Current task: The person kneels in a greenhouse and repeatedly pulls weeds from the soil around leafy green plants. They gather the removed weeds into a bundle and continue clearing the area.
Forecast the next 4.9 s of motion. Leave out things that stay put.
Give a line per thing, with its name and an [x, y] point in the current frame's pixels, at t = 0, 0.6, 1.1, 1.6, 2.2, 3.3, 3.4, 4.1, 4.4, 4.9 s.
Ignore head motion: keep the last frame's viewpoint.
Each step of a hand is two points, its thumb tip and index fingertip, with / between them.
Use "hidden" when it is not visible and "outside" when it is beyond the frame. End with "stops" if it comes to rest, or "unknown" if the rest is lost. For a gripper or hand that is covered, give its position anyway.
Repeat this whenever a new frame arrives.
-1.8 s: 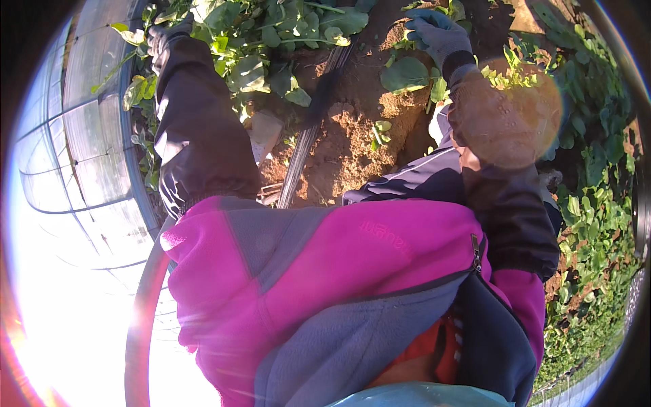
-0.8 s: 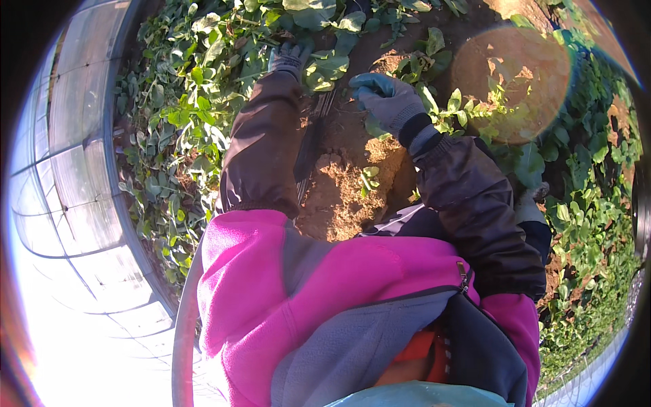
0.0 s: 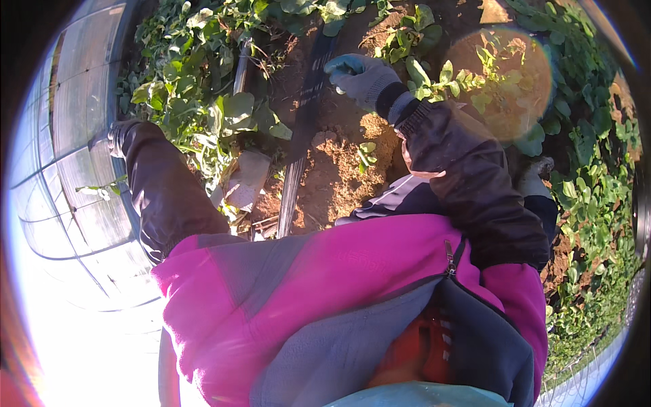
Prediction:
loose green leafy stalk: hidden [469, 17] [469, 17] [436, 1] outside outside hidden hidden hidden hidden
left hand: [137, 104]/[129, 112] [400, 64]/[391, 56] outside [386, 34]/[384, 5] outside outside outside outside [329, 11]/outside outside
right hand: [334, 73]/[330, 69] [357, 48]/[351, 34] [348, 48]/[344, 32] [361, 46]/[366, 18] [410, 12]/[395, 2] outside outside outside outside [380, 5]/[360, 2]

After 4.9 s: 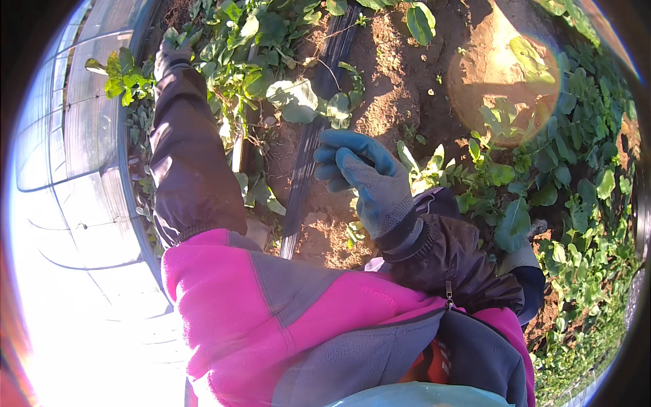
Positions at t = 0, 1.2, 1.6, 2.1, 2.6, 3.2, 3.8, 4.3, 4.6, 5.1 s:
clump of leafy radish tops: [127, 74] [161, 125] hidden hidden hidden hidden hidden hidden hidden hidden
weed with thin dry stem: hidden hidden hidden [320, 63] [329, 74] [132, 180] hidden hidden hidden hidden
left hand: [201, 36]/[183, 39] [240, 55]/[229, 55] [298, 66]/[287, 62] [295, 113]/[286, 103] [319, 114]/[308, 103] [158, 150]/[147, 153] [420, 162]/[428, 143] [438, 145]/[438, 136] [408, 120]/[430, 117] [340, 43]/[347, 12]
right hand: [348, 152]/[331, 138] [326, 164]/[314, 152] [325, 177]/[315, 159] [321, 172]/[309, 155] [357, 161]/[344, 142] [595, 216]/[596, 200] [560, 251]/[560, 239] [551, 244]/[552, 236] [551, 240]/[553, 232] [562, 232]/[565, 226]

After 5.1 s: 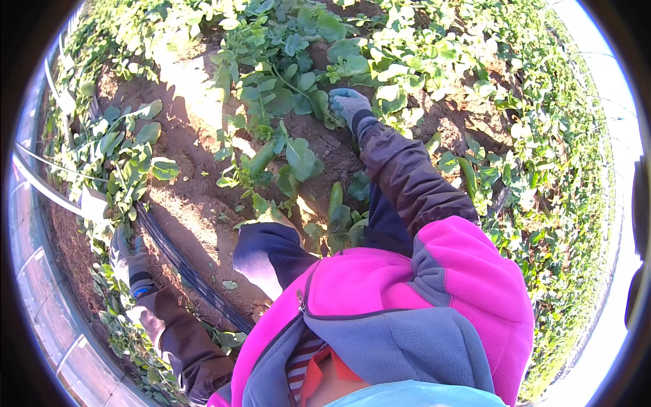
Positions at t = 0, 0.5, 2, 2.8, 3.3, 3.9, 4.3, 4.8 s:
bundle of green leaves: hidden hidden hidden hidden hidden hidden [363, 31] [349, 78]
left hand: [135, 238]/[121, 226] [232, 117]/[235, 106] [388, 34]/[390, 34] [386, 46]/[388, 50] [389, 41]/[388, 42] [385, 47]/[383, 47] [373, 19]/[373, 18] [360, 47]/[359, 40]
right hand: [333, 97]/[331, 92] [306, 95]/[308, 85] [365, 61]/[361, 63] [363, 64]/[359, 66] [366, 62]/[358, 63] [369, 66]/[363, 67] [368, 60]/[365, 62] [352, 71]/[348, 74]

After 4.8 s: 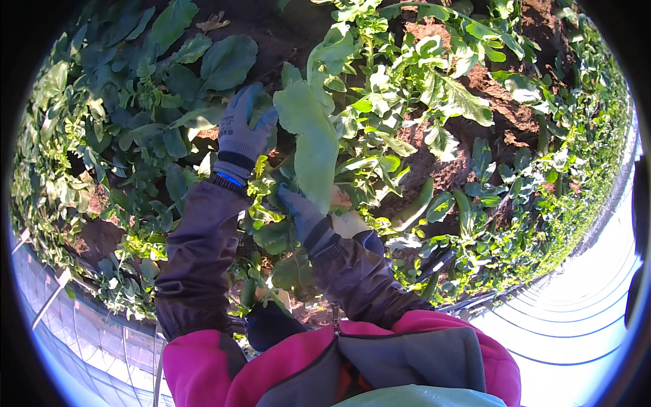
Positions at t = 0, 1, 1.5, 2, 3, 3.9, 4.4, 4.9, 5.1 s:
bundle of green leaves: [285, 224] [326, 168] [330, 168] [322, 159] [309, 165] [315, 168] [288, 217] [281, 243] [278, 260]
left hand: [273, 113]/[262, 87] [316, 92]/[313, 84] [362, 72]/[360, 68] [339, 65]/[340, 82] [325, 6]/[327, 13] [225, 91]/[222, 71] [253, 236]/[255, 216] [237, 218]/[239, 202] [207, 221]/[197, 206]
right hand: [282, 192]/[279, 181] [320, 171]/[326, 162] [321, 173]/[327, 163] [310, 180]/[306, 167] [278, 196]/[278, 171] [283, 187]/[286, 163] [255, 224]/[256, 184] [285, 227]/[274, 222] [279, 238]/[272, 240]

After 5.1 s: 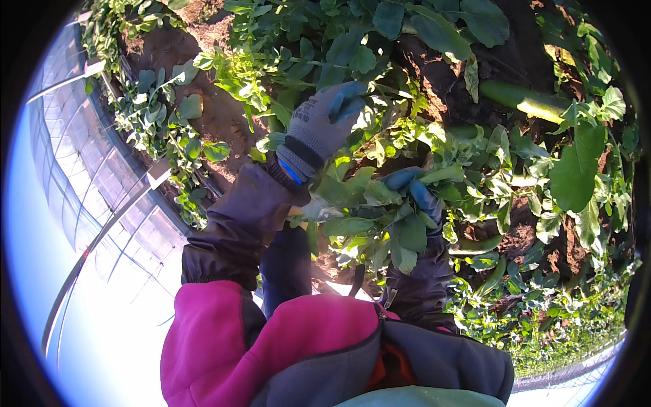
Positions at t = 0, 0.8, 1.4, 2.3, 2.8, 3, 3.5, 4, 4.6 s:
bundle of green leaves: [387, 203] [354, 211] [376, 199] [369, 193] [372, 185] [365, 179] [363, 178] [354, 182] [395, 178]
left hand: [356, 109]/[358, 87] [341, 80]/[345, 51] [304, 81]/[294, 72] [344, 172]/[344, 155] [299, 84]/[305, 82] [327, 139]/[336, 129] [294, 155]/[294, 135] [246, 93]/[242, 84] [387, 159]/[395, 148]
right hand: [411, 186]/[394, 181] [387, 186]/[364, 168] [399, 180]/[383, 168] [389, 189]/[368, 179] [387, 187]/[369, 171] [388, 190]/[373, 172] [372, 180]/[364, 163] [369, 181]/[364, 162] [396, 199]/[383, 164]

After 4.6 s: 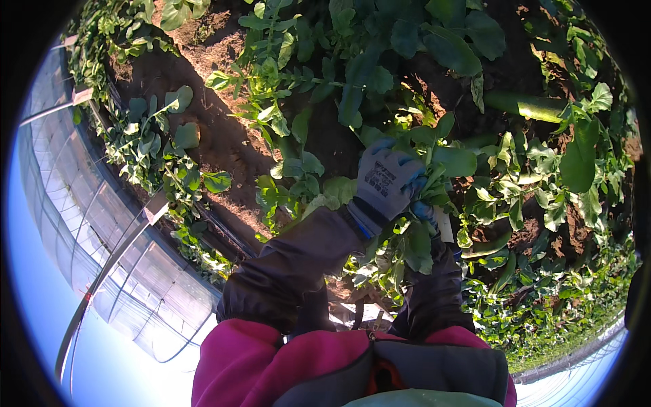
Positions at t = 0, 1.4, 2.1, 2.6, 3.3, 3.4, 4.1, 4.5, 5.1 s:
bundle of green leaves: [422, 193] [404, 203] [423, 188] [424, 188] [403, 209] [400, 209] [400, 194] [404, 192] [405, 190]
left hand: [412, 176]/[421, 165] [338, 50]/[327, 42] [355, 61]/[349, 57] [424, 186]/[429, 158] [413, 116]/[413, 107] [410, 115]/[410, 105] [375, 64]/[370, 55] [370, 41]/[360, 27] [359, 23]/[347, 20]
right hand: [425, 214]/[407, 182] [410, 205]/[408, 189] [416, 198]/[413, 182] [413, 205]/[413, 181] [414, 243]/[389, 222] [410, 243]/[386, 220] [423, 215]/[395, 174] stops

